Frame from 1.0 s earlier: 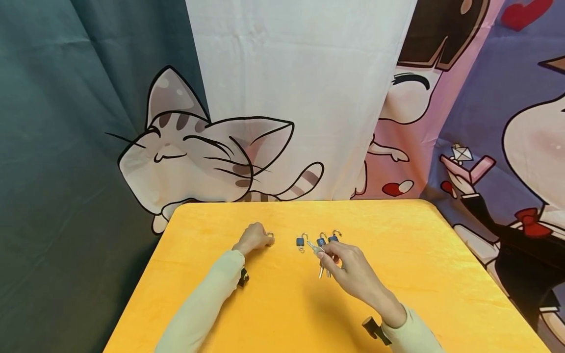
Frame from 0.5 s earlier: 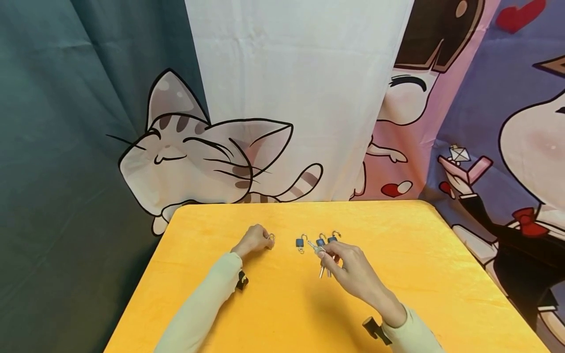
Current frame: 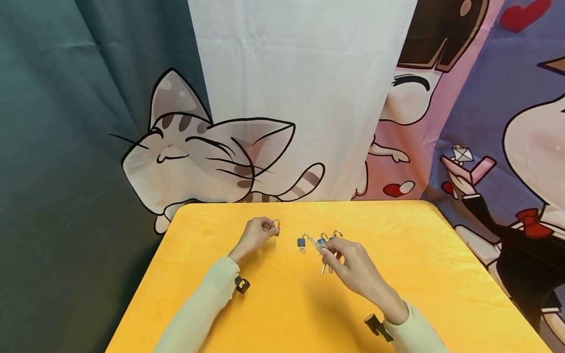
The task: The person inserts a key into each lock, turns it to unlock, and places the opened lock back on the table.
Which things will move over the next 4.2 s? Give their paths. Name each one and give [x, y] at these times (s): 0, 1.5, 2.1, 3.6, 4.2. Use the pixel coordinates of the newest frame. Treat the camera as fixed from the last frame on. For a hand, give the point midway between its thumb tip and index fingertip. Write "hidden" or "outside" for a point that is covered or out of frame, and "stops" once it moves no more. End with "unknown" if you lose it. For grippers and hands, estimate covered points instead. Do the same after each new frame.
dark padlock with long silver shackle: [275, 228] [284, 214] [287, 215] [294, 223] [296, 228]
bunch of silver keys: [323, 253] [301, 243] [298, 244] [302, 247] [307, 248]
left hand: [276, 230] [283, 215] [285, 217] [294, 224] [298, 235]
right hand: [320, 257] [299, 245] [295, 244] [298, 244] [303, 248]

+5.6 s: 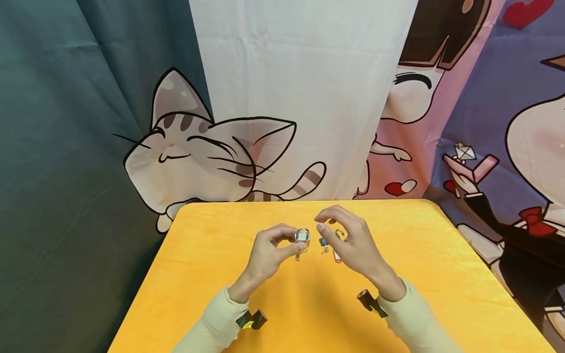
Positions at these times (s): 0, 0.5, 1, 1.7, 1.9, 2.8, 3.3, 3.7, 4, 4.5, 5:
dark padlock with long silver shackle: [302, 235] [303, 243] [305, 243] [306, 243] [307, 242] [304, 243] [297, 239] [292, 240] [289, 240] [287, 242] [285, 241]
bunch of silver keys: [298, 255] [298, 259] [296, 260] [291, 252] [292, 253] [291, 247] [286, 254] stops
left hand: [304, 242] [307, 249] [307, 250] [305, 249] [305, 248] [300, 247] [296, 244] [291, 243] [288, 244] [284, 245] [282, 242]
right hand: [316, 226] [305, 244] [309, 242] [321, 241] [323, 242] [328, 232] [326, 229] [317, 241] [316, 250] [314, 258] [315, 259]

